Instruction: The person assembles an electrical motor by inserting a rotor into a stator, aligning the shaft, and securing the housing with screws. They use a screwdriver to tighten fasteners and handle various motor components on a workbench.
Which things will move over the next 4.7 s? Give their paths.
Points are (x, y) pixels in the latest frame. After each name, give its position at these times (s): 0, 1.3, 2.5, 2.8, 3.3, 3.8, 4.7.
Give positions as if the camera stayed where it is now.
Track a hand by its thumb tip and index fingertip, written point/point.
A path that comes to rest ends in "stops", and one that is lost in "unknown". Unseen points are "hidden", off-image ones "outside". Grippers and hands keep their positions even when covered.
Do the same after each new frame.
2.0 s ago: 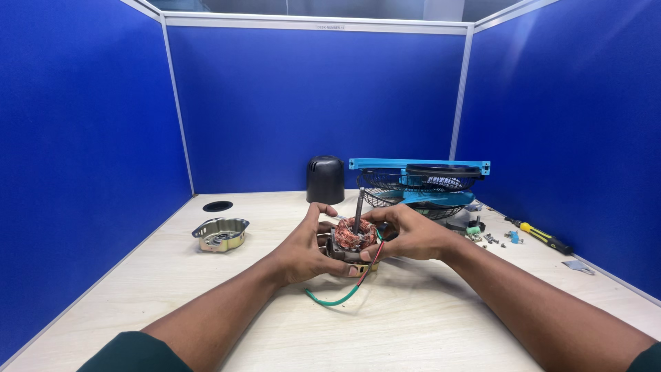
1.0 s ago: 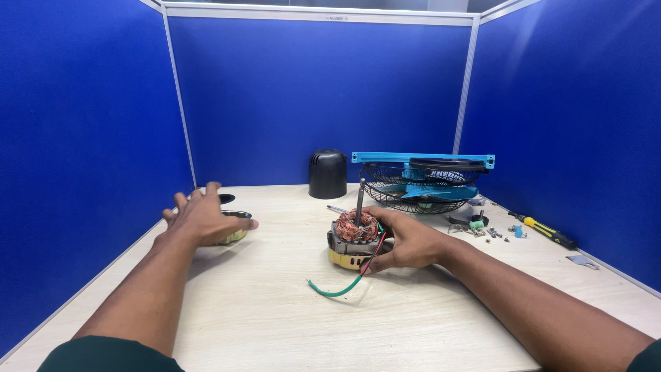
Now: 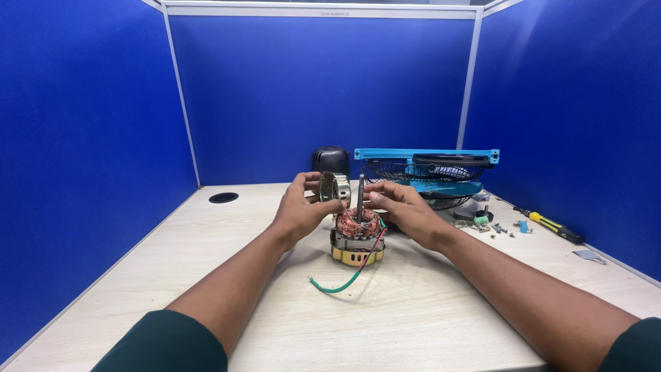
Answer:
brass-coloured motor end cover: (334, 191) (378, 185) (359, 184) (359, 184) (363, 185) (356, 207) (356, 215)
left hand: (343, 208)/(321, 177) (339, 265)/(341, 198) (356, 274)/(350, 232) (347, 265)/(337, 216) (328, 249)/(331, 210) (351, 212)/(341, 180) (354, 221)/(345, 196)
right hand: (372, 195)/(360, 193) (390, 180)/(377, 186) (365, 199)/(371, 168) (366, 200)/(375, 166) (367, 203)/(376, 171) (369, 225)/(372, 186) (411, 254)/(403, 256)

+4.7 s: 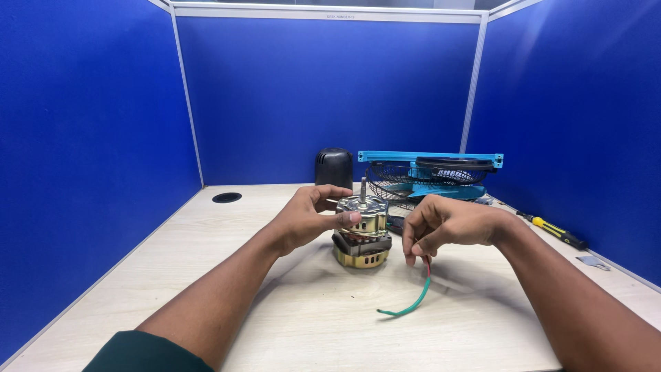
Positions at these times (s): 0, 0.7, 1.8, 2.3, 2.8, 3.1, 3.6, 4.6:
motor body with copper windings, shaft and wires: (362, 250) (364, 252) (361, 250) (363, 255) (361, 250) (363, 252) (363, 253) (344, 238)
left hand: (360, 221)/(350, 196) (371, 247)/(359, 198) (374, 228)/(356, 197) (380, 257)/(357, 209) (362, 273)/(341, 196) (361, 272)/(342, 197) (361, 273)/(353, 209) (339, 249)/(347, 200)
right hand: (417, 255)/(409, 257) (392, 258)/(390, 244) (384, 259)/(393, 254) (385, 262)/(396, 256) (374, 223)/(369, 203) (372, 241)/(369, 212) (375, 243)/(371, 198) (399, 214)/(399, 215)

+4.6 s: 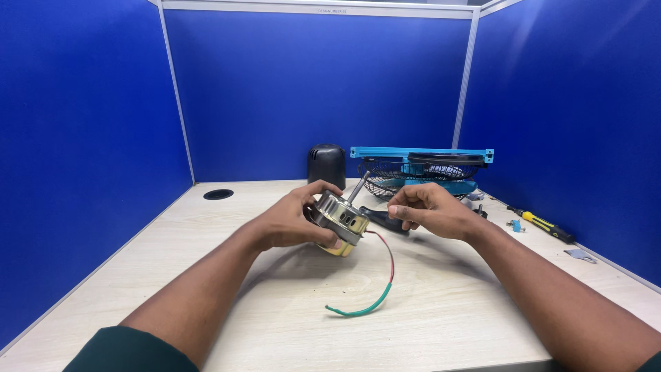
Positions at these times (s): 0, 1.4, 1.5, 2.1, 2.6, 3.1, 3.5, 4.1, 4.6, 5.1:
motor body with copper windings, shaft and wires: (336, 234) (325, 230) (325, 230) (323, 223) (328, 228) stops
small metal screw: hidden hidden hidden hidden hidden hidden hidden hidden (456, 182) (375, 189)
left hand: (330, 245)/(339, 196) (346, 246)/(339, 199) (345, 245)/(338, 197) (341, 250)/(325, 186) (309, 182)/(321, 198) (305, 182)/(319, 200) (305, 182)/(322, 203) (301, 179)/(318, 201) (317, 185)/(316, 191) (344, 203)/(337, 201)
right hand: (390, 210)/(391, 210) (479, 202)/(479, 199) (482, 208)/(482, 205) (519, 210)/(517, 203) (492, 224)/(503, 219) (497, 223)/(501, 217) (513, 207)/(509, 210) (498, 226)/(499, 214) (460, 190)/(461, 183) (375, 199)/(376, 194)

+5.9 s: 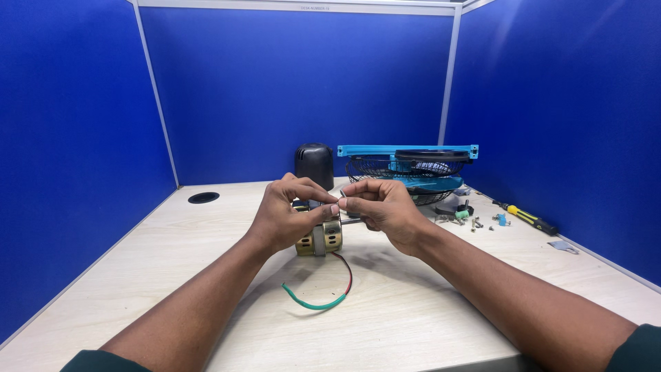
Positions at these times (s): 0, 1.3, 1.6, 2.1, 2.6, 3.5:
small metal screw: (342, 195) (331, 217) stops
left hand: (339, 211)/(334, 209) (305, 218)/(300, 220) (310, 227)/(302, 228) stops
right hand: (344, 202)/(342, 198) (344, 222)/(340, 221) (345, 221)/(342, 220) (339, 216)/(335, 217) (337, 222)/(333, 222) (332, 218)/(331, 214)

